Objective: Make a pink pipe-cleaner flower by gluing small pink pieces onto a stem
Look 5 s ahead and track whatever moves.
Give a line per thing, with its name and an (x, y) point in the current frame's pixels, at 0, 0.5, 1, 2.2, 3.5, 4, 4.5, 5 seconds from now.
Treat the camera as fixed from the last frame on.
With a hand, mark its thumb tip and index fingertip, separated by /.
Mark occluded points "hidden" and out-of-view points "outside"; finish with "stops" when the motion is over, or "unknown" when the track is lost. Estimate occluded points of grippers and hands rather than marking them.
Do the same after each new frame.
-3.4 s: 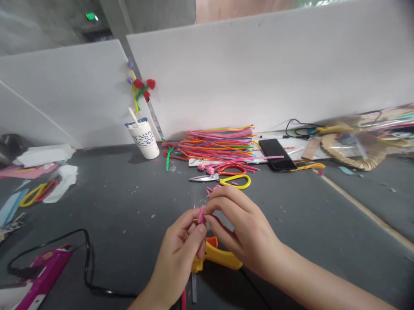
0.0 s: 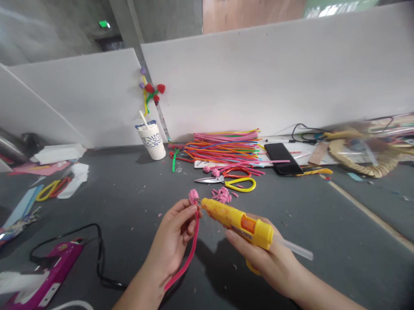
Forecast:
pink pipe-cleaner flower with stem: (193, 199) (193, 198) (193, 198) (193, 198) (203, 207) (208, 214) (207, 211) (206, 211)
yellow hot glue gun: (239, 224) (239, 225) (237, 224) (216, 246) stops
left hand: (201, 207)/(198, 209) (200, 205)/(198, 209) (200, 204)/(198, 210) (199, 203)/(197, 211) (207, 214)/(208, 216) (210, 218)/(209, 229) stops
right hand: (225, 231)/(233, 247) (224, 230)/(234, 248) (224, 232)/(233, 252) (220, 199)/(221, 202) (212, 206)/(217, 212) (217, 211)/(217, 218) (216, 213)/(213, 211) (213, 215)/(208, 212)

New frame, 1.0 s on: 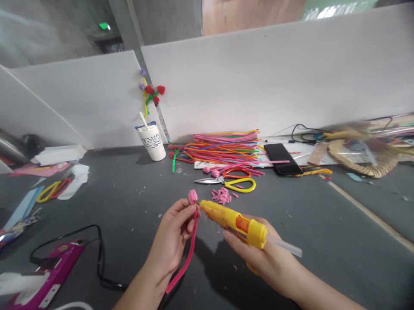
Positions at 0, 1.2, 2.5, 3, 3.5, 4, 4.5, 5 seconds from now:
pink pipe-cleaner flower with stem: (193, 199) (193, 199) (202, 208) (208, 215) (206, 212) stops
yellow hot glue gun: (236, 225) (215, 247) stops
left hand: (200, 205)/(198, 211) (199, 204)/(197, 212) (207, 215)/(208, 216) (209, 218)/(208, 229) (207, 216)/(209, 227) (209, 218)/(209, 227) (209, 220)/(209, 229) (205, 216)/(211, 226)
right hand: (223, 233)/(232, 253) (219, 200)/(220, 203) (211, 207)/(216, 213) (217, 212)/(217, 219) (215, 214)/(212, 212) (212, 215)/(207, 213) (212, 217)/(207, 214) (216, 207)/(212, 209)

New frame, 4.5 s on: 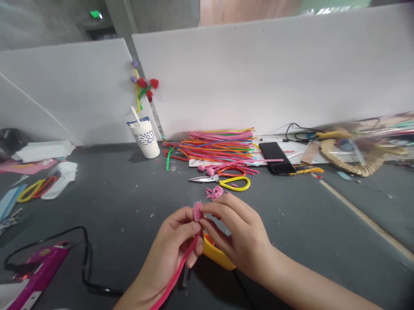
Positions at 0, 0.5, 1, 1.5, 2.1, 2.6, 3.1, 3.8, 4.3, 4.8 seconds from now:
right hand: (205, 218)/(199, 215) (209, 207)/(204, 209) (207, 212)/(201, 216) (208, 210)/(203, 215) (210, 214)/(203, 220) (210, 214)/(205, 222) (209, 216)/(206, 224) (210, 216)/(206, 225) (210, 213)/(206, 223) (207, 215)/(199, 210)

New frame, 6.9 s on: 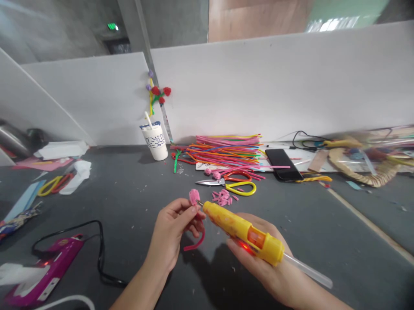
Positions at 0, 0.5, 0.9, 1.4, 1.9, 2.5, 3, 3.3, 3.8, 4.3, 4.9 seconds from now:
pink pipe-cleaner flower with stem: (195, 200) (194, 200) (195, 200) (193, 200) (182, 192) (199, 203) (205, 207) (209, 211) (210, 214) stops
yellow hot glue gun: (245, 232) (242, 231) (243, 232) (241, 232) (214, 241) (216, 250) stops
small pink pipe-cleaner piece: hidden hidden hidden hidden hidden hidden (217, 198) (215, 210) (212, 213) (214, 212) hidden
left hand: (204, 206)/(199, 214) (204, 206)/(201, 214) (204, 206)/(201, 215) (203, 206)/(200, 215) (186, 197)/(186, 203) (202, 208)/(202, 219) (208, 212)/(205, 221) (214, 216)/(213, 229) (215, 220)/(213, 231) (215, 218)/(210, 229) (216, 221)/(213, 233)
right hand: (226, 234)/(235, 249) (226, 231)/(230, 248) (225, 234)/(234, 248) (225, 233)/(238, 251) (220, 245)/(220, 241) (227, 196)/(228, 191) (221, 197)/(213, 197) (219, 209)/(212, 214) (216, 210)/(210, 213) (220, 209)/(213, 209) (219, 211)/(214, 215)

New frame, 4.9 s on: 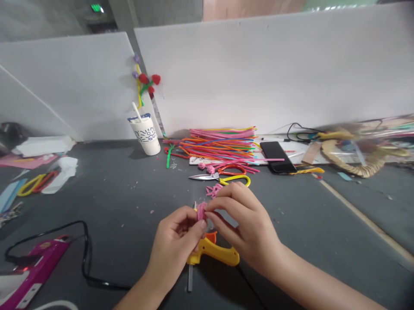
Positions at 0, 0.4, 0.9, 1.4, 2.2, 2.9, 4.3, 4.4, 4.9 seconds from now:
right hand: (211, 208)/(205, 212) (212, 206)/(207, 213) (212, 205)/(210, 204) (211, 210)/(207, 212) (209, 215)/(206, 212) (210, 213)/(206, 212) (209, 213)/(206, 213) (208, 212)/(205, 212) (218, 208)/(211, 214)

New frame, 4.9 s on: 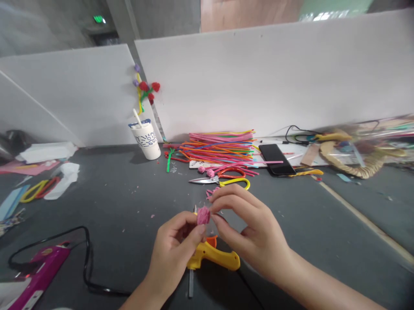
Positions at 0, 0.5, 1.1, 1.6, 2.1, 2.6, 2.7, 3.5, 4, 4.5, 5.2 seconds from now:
pink pipe-cleaner flower with stem: (203, 218) (202, 219) (183, 199) (178, 196) (186, 200) (186, 201) (187, 201) (188, 201) (187, 201) (187, 201) (183, 198)
yellow hot glue gun: (208, 252) (208, 252) (199, 246) (220, 222) (247, 223) (242, 233) (242, 233) (239, 233) (239, 233) (237, 233) (234, 233)
left hand: (204, 223)/(206, 233) (204, 224)/(206, 236) (189, 203)/(190, 211) (184, 201)/(186, 205) (194, 206)/(194, 210) (196, 207)/(193, 211) (196, 207)/(194, 211) (196, 209)/(193, 215) (196, 208)/(193, 214) (196, 208)/(193, 214) (190, 203)/(189, 210)
right hand: (217, 212)/(210, 218) (212, 217)/(207, 222) (209, 256)/(207, 243) (226, 231)/(221, 229) (224, 227)/(227, 232) (224, 237)/(229, 250) (224, 238)/(225, 249) (224, 238)/(225, 253) (223, 239)/(226, 256) (224, 238)/(226, 257) (223, 240)/(236, 251)

